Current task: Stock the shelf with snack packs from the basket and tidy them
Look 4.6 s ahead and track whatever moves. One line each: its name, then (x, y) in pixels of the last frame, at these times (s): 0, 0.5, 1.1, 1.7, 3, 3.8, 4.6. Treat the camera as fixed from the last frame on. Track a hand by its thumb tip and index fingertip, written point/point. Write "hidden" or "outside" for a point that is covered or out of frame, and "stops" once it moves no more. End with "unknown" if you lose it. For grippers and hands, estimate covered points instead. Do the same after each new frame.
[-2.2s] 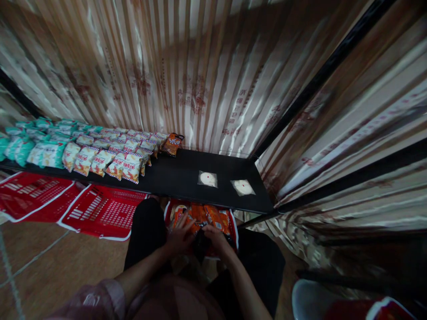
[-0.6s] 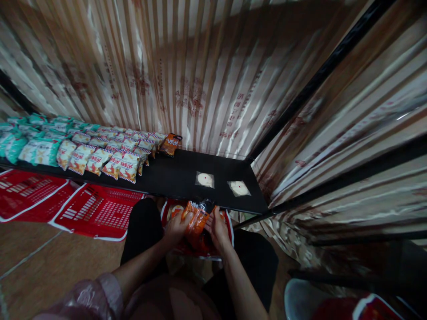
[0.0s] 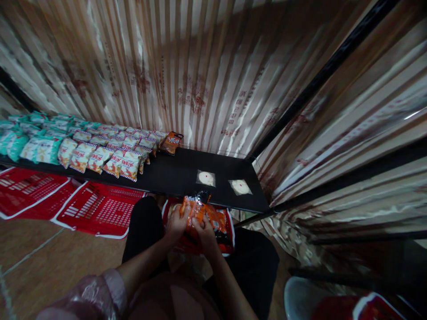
orange snack pack: (193, 212) (195, 212) (193, 211) (191, 210) (176, 192) (174, 178) (176, 156)
left hand: (186, 207)/(185, 209) (185, 209)/(186, 205) (183, 210)/(187, 205) (181, 210)/(186, 206) (174, 196)/(174, 192) unknown
right hand: (193, 218)/(193, 213) (197, 211)/(196, 215) (195, 211)/(192, 210) (194, 213)/(193, 209) (184, 202)/(190, 195) (176, 187)/(178, 187) (174, 165)/(177, 164)

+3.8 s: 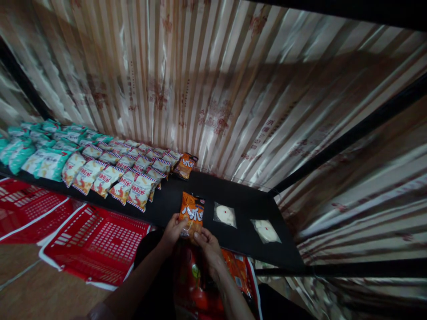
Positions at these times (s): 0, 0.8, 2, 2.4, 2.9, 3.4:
orange snack pack: (191, 216) (191, 184) (186, 170) stops
right hand: (195, 233)/(194, 228) (190, 196)/(192, 194) (186, 181)/(187, 180) (186, 180)/(189, 179) (193, 172)/(193, 171) (193, 169)/(192, 169)

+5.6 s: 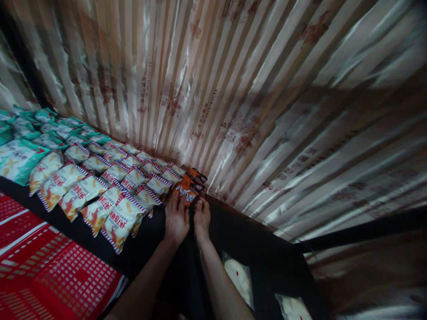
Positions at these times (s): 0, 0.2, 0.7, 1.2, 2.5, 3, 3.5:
left hand: (185, 210)/(185, 197) (189, 219)/(194, 211) (194, 293)/(202, 279) outside unknown
right hand: (199, 202)/(198, 198) (197, 214)/(194, 210) (202, 289)/(196, 271) outside outside unknown

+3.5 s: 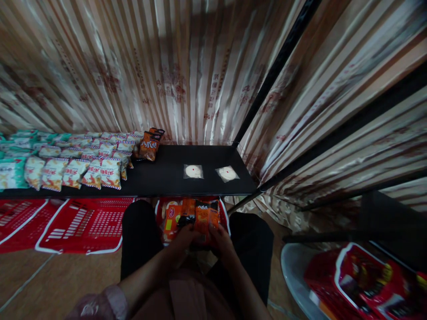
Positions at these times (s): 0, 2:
orange snack pack: (202, 220) (192, 214)
left hand: (202, 235)/(202, 230) (179, 208)/(183, 207)

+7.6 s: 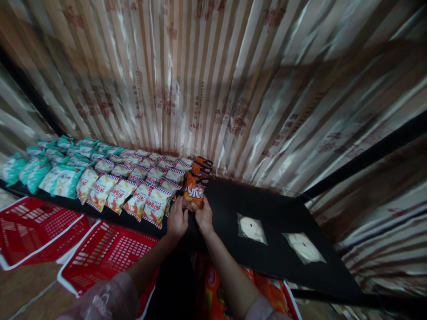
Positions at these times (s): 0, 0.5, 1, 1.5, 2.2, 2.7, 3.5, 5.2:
left hand: (185, 210)/(183, 198) (185, 215)/(189, 201) (185, 214)/(188, 201) (185, 214)/(188, 201) (187, 214)/(191, 200) (189, 215)/(190, 201) (197, 237)/(203, 231) (230, 314)/(224, 316)
right hand: (193, 204)/(198, 192) (192, 199)/(198, 188) (191, 198)/(197, 191) (198, 190)/(204, 186) (199, 189)/(201, 184) (200, 192)/(202, 189) (210, 232)/(204, 224) (250, 319)/(246, 304)

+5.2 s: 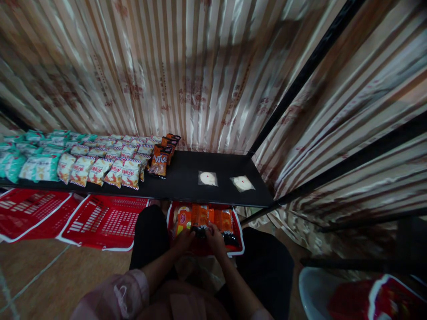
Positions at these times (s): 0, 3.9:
left hand: (196, 232)/(192, 234) (193, 228)/(189, 225)

